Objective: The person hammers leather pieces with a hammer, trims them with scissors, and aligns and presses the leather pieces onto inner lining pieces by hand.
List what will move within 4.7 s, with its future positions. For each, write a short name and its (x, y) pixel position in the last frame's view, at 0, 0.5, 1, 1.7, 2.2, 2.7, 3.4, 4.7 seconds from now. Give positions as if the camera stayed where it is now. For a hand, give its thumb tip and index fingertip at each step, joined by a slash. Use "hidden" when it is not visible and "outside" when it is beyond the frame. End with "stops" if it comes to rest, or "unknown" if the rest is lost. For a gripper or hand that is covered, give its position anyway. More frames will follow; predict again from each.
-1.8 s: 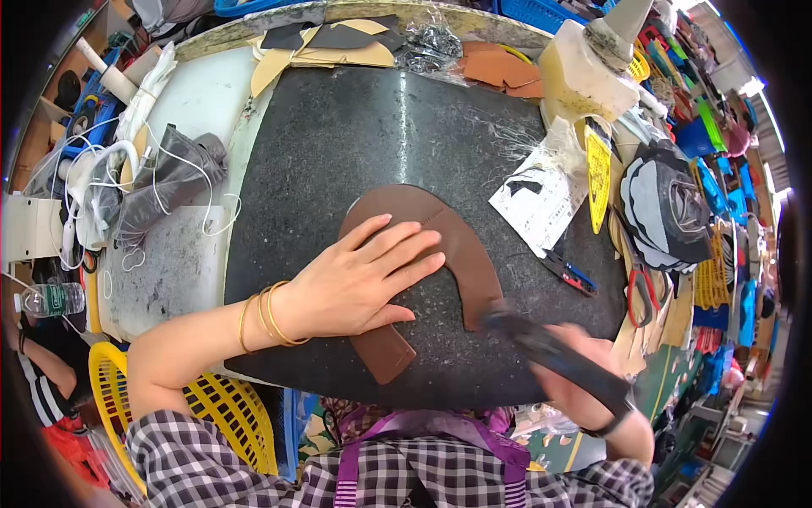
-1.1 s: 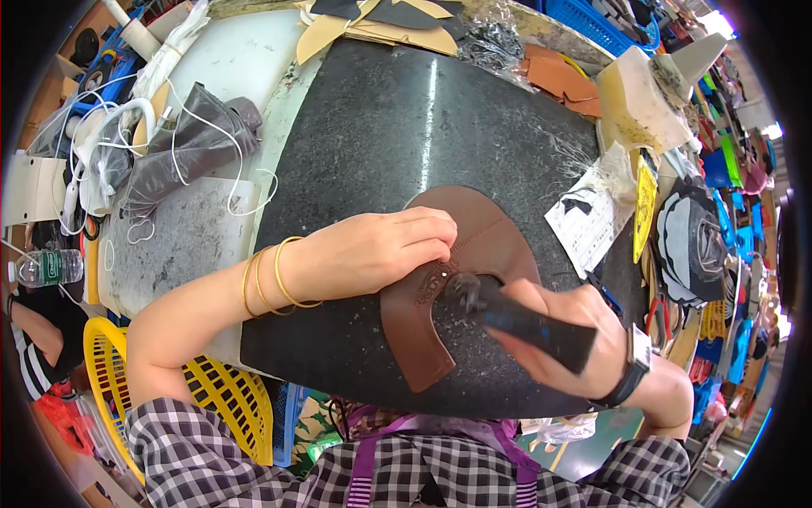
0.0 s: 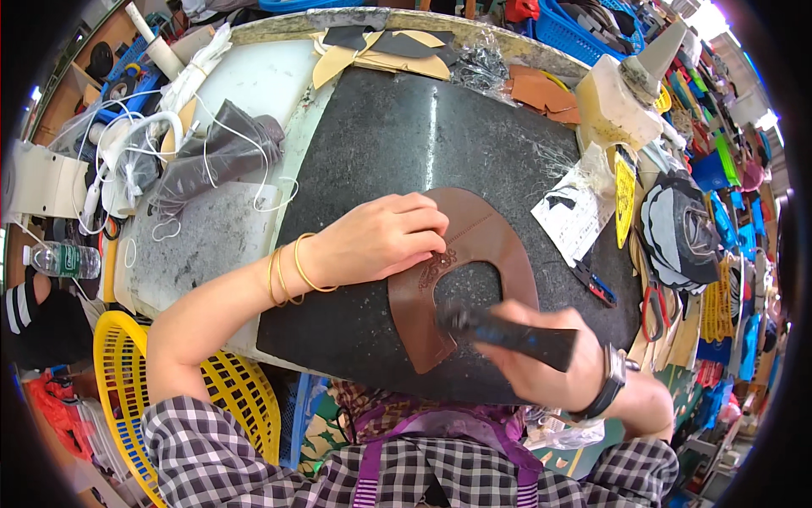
hammer with dark head and wooden handle: (501, 333) (607, 253) (502, 247) (611, 349) (603, 353) (568, 273) (599, 333) (591, 347)
brown U-shaped leather shoe upper with ornament: (457, 239) (454, 233) (443, 223) (341, 140) (332, 125) (390, 161) (391, 150) (473, 256)
red-handled scissors: (652, 302) (652, 302) (652, 302) (652, 302) (652, 302) (652, 302) (652, 302) (605, 293)
left hand: (423, 255)/(434, 246) (439, 279)/(447, 241) (446, 276)/(441, 240) (304, 142)/(303, 142) (298, 126)/(292, 119) (380, 188)/(406, 164) (378, 164)/(388, 150) (626, 218)/(603, 230)
right hand: (479, 351)/(486, 330) (578, 273)/(578, 245) (502, 266)/(513, 246) (586, 349)/(593, 336) (602, 379)/(604, 358) (566, 304)/(570, 277) (582, 344)/(593, 317) (597, 349)/(585, 274)

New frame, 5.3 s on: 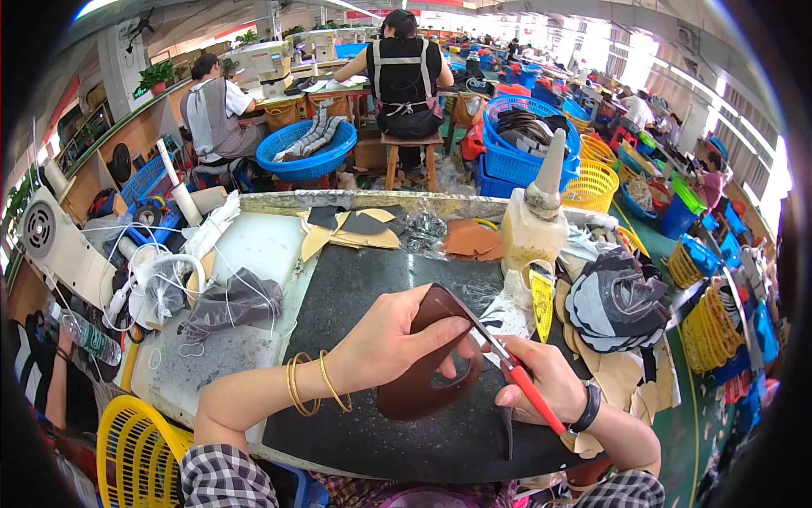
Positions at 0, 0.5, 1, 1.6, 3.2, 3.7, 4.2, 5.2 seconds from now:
brown U-shaped leather shoe upper with ornament: (421, 362) (433, 396) (431, 420) (328, 425) (328, 425) (328, 425) (328, 425) (297, 404)
red-handled scissors: (510, 364) (528, 388) (526, 400) (572, 365) (578, 371) stops
stack of black and grey lined shoe uppers: (618, 302) (618, 302) (618, 302) (618, 302) (629, 298) (618, 281) (511, 182) (378, 260)
bundle of grey pieces in plastic: (235, 306) (235, 306) (235, 306) (244, 304) (208, 297) stops
left hand: (461, 325)/(463, 325) (492, 367)/(488, 374) (498, 398)/(498, 397) (236, 321)/(239, 290) (609, 348)/(621, 313) (624, 329)/(626, 307) (558, 269)/(555, 245) (276, 358)/(263, 318)
right hand: (481, 409)/(489, 343) (501, 444)/(516, 361) (511, 455)/(501, 387) (587, 374)/(582, 349) (672, 314)/(674, 305) (650, 311)/(666, 289) (588, 261)/(589, 241) (475, 294)/(463, 290)

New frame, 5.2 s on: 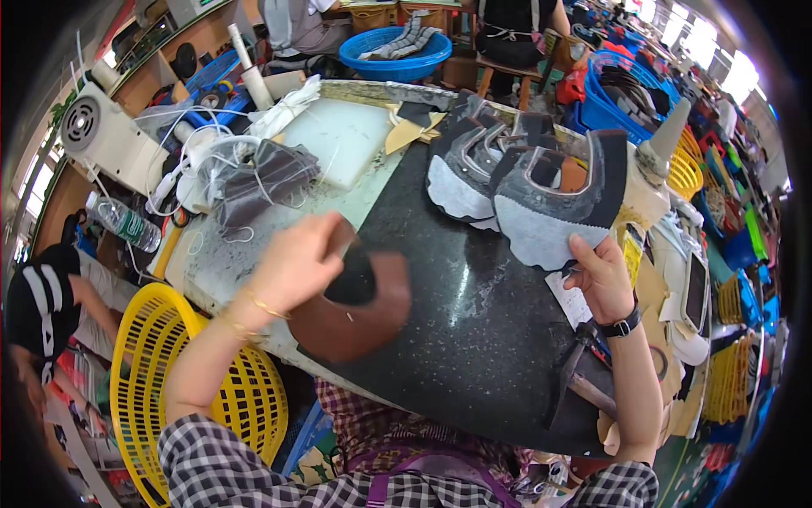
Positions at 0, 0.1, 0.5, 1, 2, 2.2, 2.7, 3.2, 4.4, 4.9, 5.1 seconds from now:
brown U-shaped leather shoe upper with ornament: (345, 311) (300, 256) (290, 246) stops
brown leather shoe upper with black lining: (558, 203) (556, 217) (514, 287) (466, 356) (448, 369) (444, 370) (443, 367) (471, 375) (464, 385) (461, 386) (456, 387)
left hand: (336, 256)/(330, 209) (301, 219)/(296, 166) (451, 292)/(469, 264) (428, 405)/(439, 390) (414, 425)/(426, 386) (410, 414)/(420, 372) (406, 394)/(414, 355) (412, 374)/(406, 367) (390, 377)/(405, 359) (389, 377)/(404, 362) (385, 372)/(393, 364)
right hand: (575, 239)/(561, 230) (568, 257)/(556, 238) (517, 298)/(510, 275) (480, 308)/(471, 295) (485, 378)/(479, 360) (478, 386)/(476, 375) (484, 389)/(478, 370) (526, 404)/(515, 381) (453, 406)/(457, 397) (438, 419)/(443, 413) (436, 420)/(443, 418)

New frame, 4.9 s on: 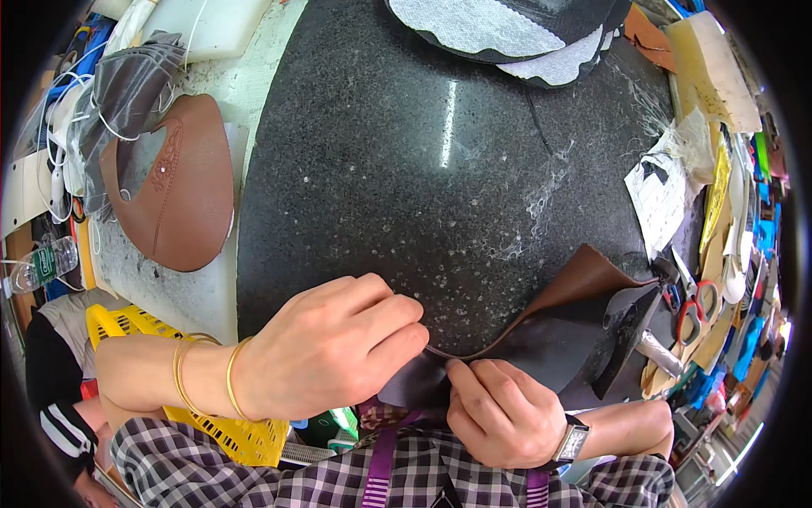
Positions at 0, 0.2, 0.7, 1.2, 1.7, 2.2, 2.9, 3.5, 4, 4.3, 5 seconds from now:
brown leather shoe upper with black lining: (495, 358) (488, 363) (512, 357) (487, 363) (474, 351) (440, 288) (435, 275) (431, 285) (436, 287) (433, 286) (430, 283)
left hand: (383, 361)/(400, 339) (375, 357)/(383, 346) (375, 399)/(413, 378) (384, 416)/(427, 381) (379, 367)/(407, 350) (410, 359)/(449, 299) (414, 394)/(457, 348) (432, 372)/(469, 353) (426, 385)/(458, 360) (434, 380)/(458, 364) (463, 381)/(483, 362)
right hand: (463, 404)/(469, 394) (461, 407)/(471, 404) (452, 401)/(449, 383) (523, 413)/(517, 385) (573, 373)/(554, 356) (501, 383)/(486, 354) (521, 391)/(498, 362) (533, 382)/(525, 359) (554, 356)/(544, 346) (556, 350)/(546, 334) (584, 378)/(580, 354)

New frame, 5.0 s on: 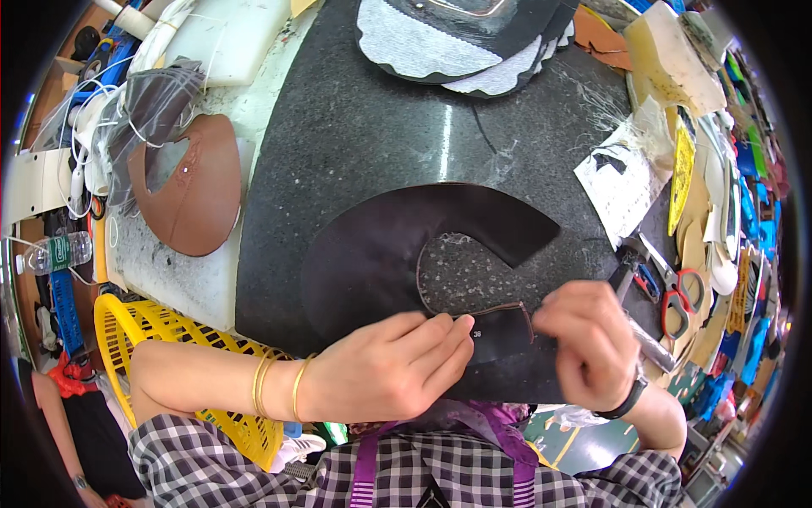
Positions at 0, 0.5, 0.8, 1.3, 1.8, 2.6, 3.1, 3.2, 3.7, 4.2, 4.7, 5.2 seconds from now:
brown leather shoe upper with black lining: (403, 273) (404, 268) (405, 255) (402, 255) (395, 267) (395, 271) (389, 268) (389, 269) (391, 275) (403, 284) (411, 250) (398, 244)
left hand: (435, 364)/(453, 346) (432, 299)/(434, 293) (474, 321)/(459, 285) (446, 333)/(456, 294) (434, 349)/(461, 319) (452, 351)/(462, 324) (410, 364)/(435, 334) (397, 365)/(417, 337) (385, 357)/(402, 325) (392, 367)/(403, 335) (360, 338)/(397, 318) (360, 344)/(393, 322)
right hand: (553, 361)/(540, 330) (513, 353)/(507, 322) (521, 363)/(502, 326) (517, 319)/(517, 265) (518, 332)/(505, 314) (543, 328)/(523, 300) (513, 377)/(495, 333) (484, 378)/(477, 334) (471, 349)/(475, 326) (468, 378)/(456, 355) (404, 357)/(419, 346) (408, 356)/(419, 346)

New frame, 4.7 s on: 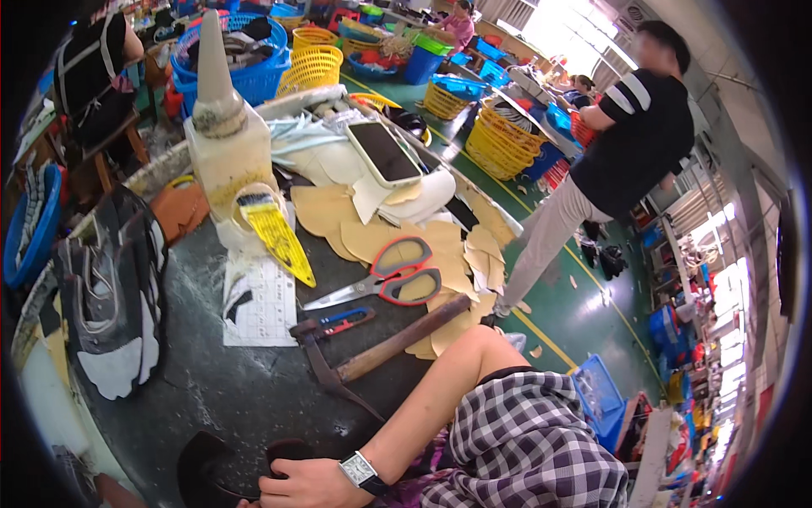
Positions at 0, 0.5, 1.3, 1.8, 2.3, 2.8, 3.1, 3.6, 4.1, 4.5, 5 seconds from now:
hammer with dark head and wooden handle: (374, 356) (374, 356) (374, 356) (374, 356) (374, 356) (374, 356) (374, 356) (374, 356) (374, 356) (355, 367) (348, 371)
brown leather shoe upper with black lining: (222, 472) (213, 477) (223, 475) (284, 506) (245, 496) (245, 497) (259, 496) (251, 486) outside (202, 450) (224, 455)
left hand: outside/(261, 507) outside outside/(261, 498) outside outside outside outside outside/(236, 494) outside/(200, 498) (214, 462)/(199, 434) (232, 450)/(226, 426)
right hand: outside/(287, 507) outside (308, 500)/(273, 490) (319, 498)/(301, 493) (334, 506)/(317, 503) (331, 502)/(282, 500) (357, 500)/(294, 506) (345, 491)/(286, 485) (323, 489)/(298, 472) (373, 370)/(342, 350) (295, 426)/(244, 403)

